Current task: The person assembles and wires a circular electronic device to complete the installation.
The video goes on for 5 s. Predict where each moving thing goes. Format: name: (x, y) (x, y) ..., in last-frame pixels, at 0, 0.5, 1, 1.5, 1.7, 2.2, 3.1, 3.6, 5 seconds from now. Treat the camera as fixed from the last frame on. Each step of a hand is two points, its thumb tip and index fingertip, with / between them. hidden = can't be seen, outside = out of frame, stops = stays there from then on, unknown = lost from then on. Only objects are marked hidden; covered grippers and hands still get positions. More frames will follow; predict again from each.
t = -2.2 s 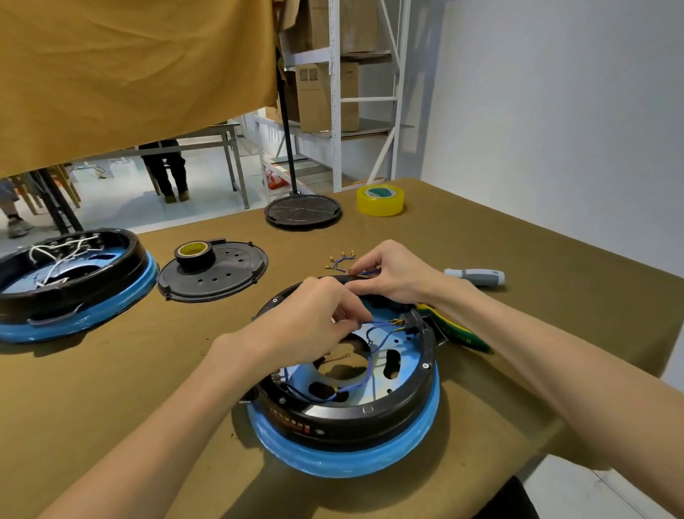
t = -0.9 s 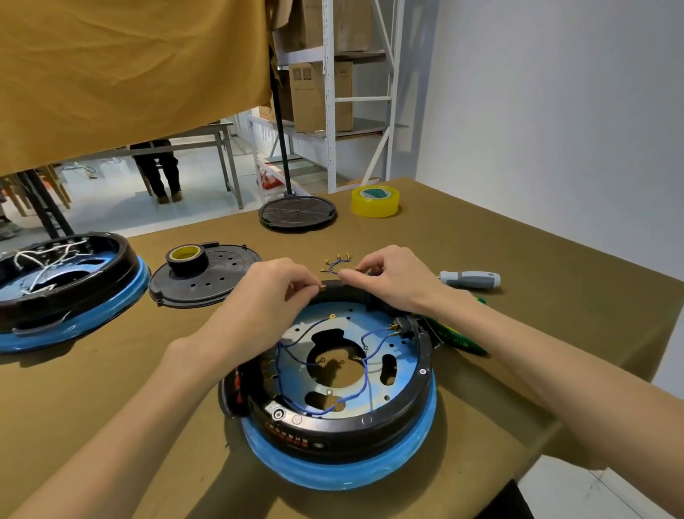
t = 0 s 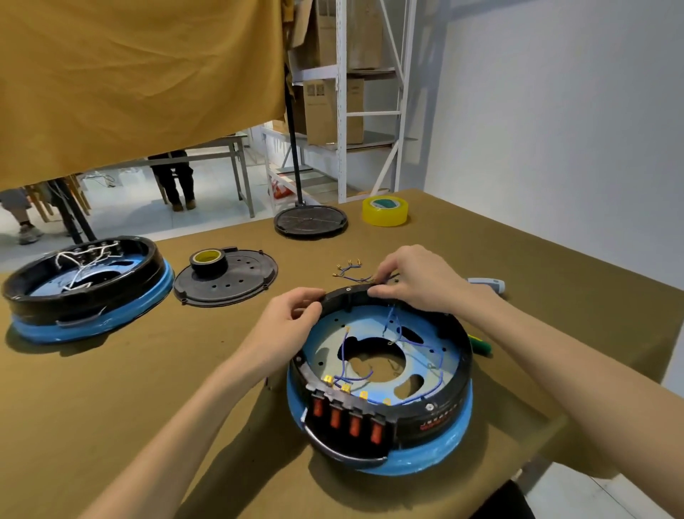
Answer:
round black and blue appliance base with red switches: (379, 377) (385, 368) (393, 401) (404, 389) stops
short blue wire with brass terminals: (267, 382) (268, 377) (269, 372) (270, 366) (269, 366) (269, 366) hidden hidden hidden
left hand: (319, 297)/(329, 291) (326, 311)/(340, 290) (328, 309)/(348, 299) (321, 319)/(335, 305) (321, 319)/(334, 305) (325, 318)/(336, 303) (330, 316)/(346, 295) (328, 315)/(344, 296) (329, 315)/(335, 294)
right hand: (366, 287)/(372, 288) (376, 294)/(377, 299) (374, 311)/(369, 330) (369, 321)/(371, 332) (365, 321)/(367, 338) (359, 317)/(361, 333) (361, 326)/(367, 347) stops

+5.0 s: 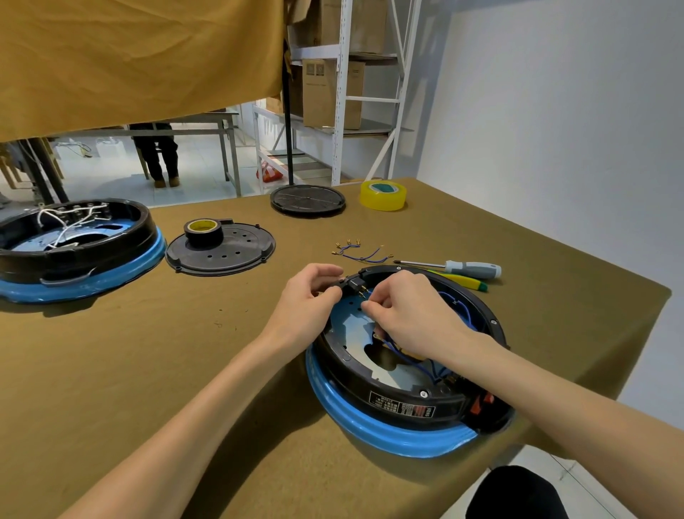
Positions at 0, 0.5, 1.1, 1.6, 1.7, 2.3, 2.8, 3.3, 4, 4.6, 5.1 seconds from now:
left hand: (334, 286)/(341, 266) (335, 285)/(341, 263) (334, 284)/(341, 265) (338, 284)/(348, 266) (341, 286)/(347, 266) (346, 282)/(353, 270) stops
right hand: (363, 298)/(368, 318) (362, 299)/(367, 319) (356, 298)/(369, 317) (358, 299)/(374, 320) (361, 291)/(388, 320) (364, 298)/(367, 285) (375, 291)/(380, 298) (371, 288)/(379, 299) (375, 297)/(374, 302) (379, 299)/(378, 303) (373, 300)/(367, 293)

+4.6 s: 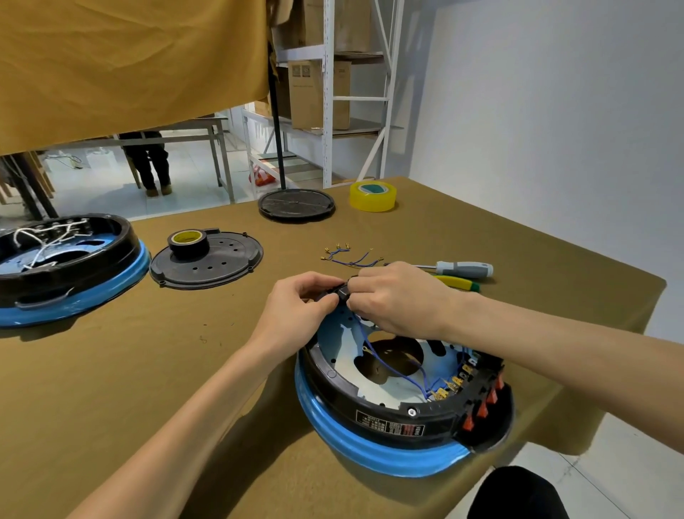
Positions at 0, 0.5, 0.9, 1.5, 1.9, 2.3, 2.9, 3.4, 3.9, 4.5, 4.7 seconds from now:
round black and blue appliance base with red switches: (398, 377) (399, 377) (400, 372) (380, 345) (370, 356) (364, 351) (366, 360) stops
short blue wire with brass terminals: hidden hidden (285, 318) (286, 284) (363, 238) (373, 242) (329, 305) (338, 324) (315, 332) (354, 315) (354, 309)
left hand: (332, 292)/(342, 278) (332, 292)/(341, 279) (278, 304)/(285, 301) (277, 291)/(277, 291) (352, 259)/(361, 256) (302, 313)/(297, 282) (302, 288)/(308, 274) (310, 283)/(317, 272) stops
right hand: (367, 306)/(366, 311) (360, 308)/(354, 302) (373, 280)/(351, 272) (425, 284)/(422, 281) (360, 247)/(353, 263) (368, 243)/(352, 247) (330, 288)/(323, 304) (311, 311)/(310, 327) (310, 328)/(310, 342) (327, 291)/(323, 308) (331, 288)/(327, 307)

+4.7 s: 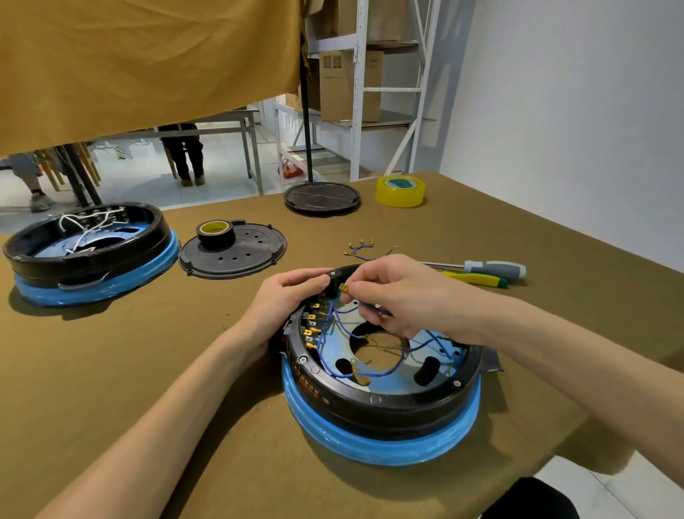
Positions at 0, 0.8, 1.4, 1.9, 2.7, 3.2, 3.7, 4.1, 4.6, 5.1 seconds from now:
short blue wire with brass terminals: (374, 308) (358, 327) (357, 326) (355, 327) (352, 324) (334, 340) (334, 334) (368, 320) stops
short blue wire with brass terminals: (394, 261) (394, 261) (394, 261) (394, 261) (394, 261) (394, 261) (394, 261) (399, 258) (404, 255) (409, 236)
left hand: (330, 279)/(339, 270) (329, 278)/(337, 269) (328, 277)/(337, 270) (327, 278)/(336, 271) (319, 261)/(334, 271) (306, 259)/(333, 281) (310, 260)/(337, 280) (324, 284)/(329, 278) stops
right hand: (352, 286)/(346, 305) (322, 326)/(327, 343) (324, 326)/(326, 339) (325, 328)/(328, 341) (319, 325)/(325, 339) (326, 332)/(335, 340) (323, 321)/(325, 325) (387, 251)/(379, 239) (402, 244)/(399, 219) (412, 230)/(394, 217)

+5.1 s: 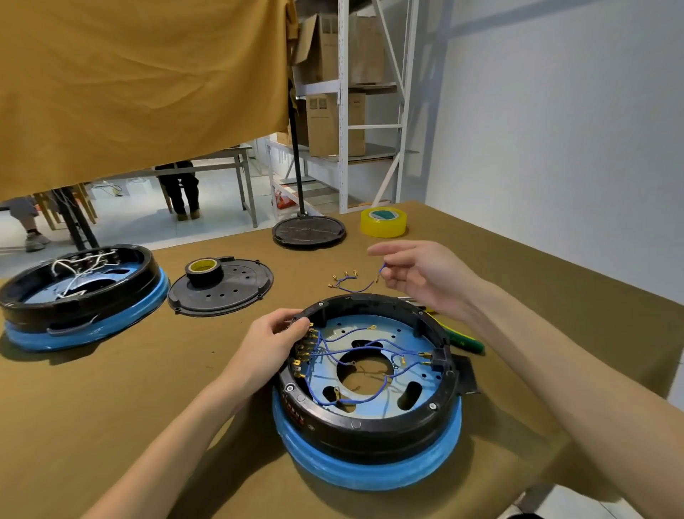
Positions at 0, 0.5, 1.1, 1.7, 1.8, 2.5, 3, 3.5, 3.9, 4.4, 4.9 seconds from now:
short blue wire with brass terminals: (383, 270) (351, 313) (326, 323) (334, 343) (335, 338) (332, 371) (331, 372) hidden hidden hidden hidden
left hand: (306, 315)/(311, 311) (307, 316)/(311, 313) (308, 317)/(312, 314) (307, 316)/(313, 313) (308, 317)/(314, 313) (307, 316)/(312, 311) (306, 318)/(312, 314) (298, 309)/(313, 321) (289, 305)/(313, 320) (260, 306)/(298, 318) (279, 324)/(299, 321)
right hand: (386, 264)/(368, 252) (339, 304)/(332, 324) (329, 326)/(313, 328) (321, 347)/(319, 354) (319, 348)/(320, 353) (309, 368)/(313, 379) (308, 364)/(308, 376) (305, 363)/(311, 378) (305, 364)/(312, 375) (303, 364)/(309, 371) (312, 364)/(315, 371)

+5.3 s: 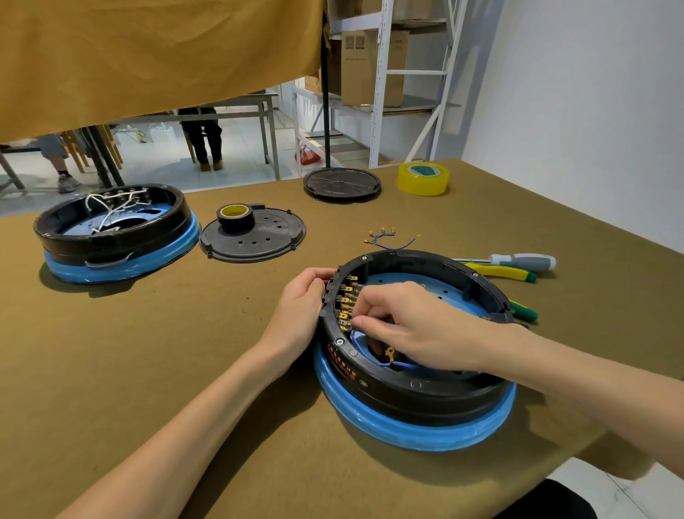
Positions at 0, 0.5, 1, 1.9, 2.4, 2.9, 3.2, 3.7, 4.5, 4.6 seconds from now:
round black and blue appliance base with red switches: (415, 351) (416, 351) (407, 354) (384, 360) (373, 359) stops
short blue wire with brass terminals: hidden hidden (388, 313) hidden hidden (354, 317) (361, 308) (350, 318) hidden hidden
left hand: (317, 278)/(340, 276) (323, 266)/(341, 265) (338, 279)/(357, 247) (436, 278)/(424, 285) (412, 281)/(413, 289) (417, 283)/(405, 296) (401, 267)/(410, 284) (380, 263)/(395, 267) (418, 275)/(410, 292) (417, 268)/(412, 287)
right hand: (355, 319)/(358, 327) (359, 310)/(361, 321) (461, 284)/(477, 293) (434, 269)/(437, 280) (434, 268)/(441, 282) stops

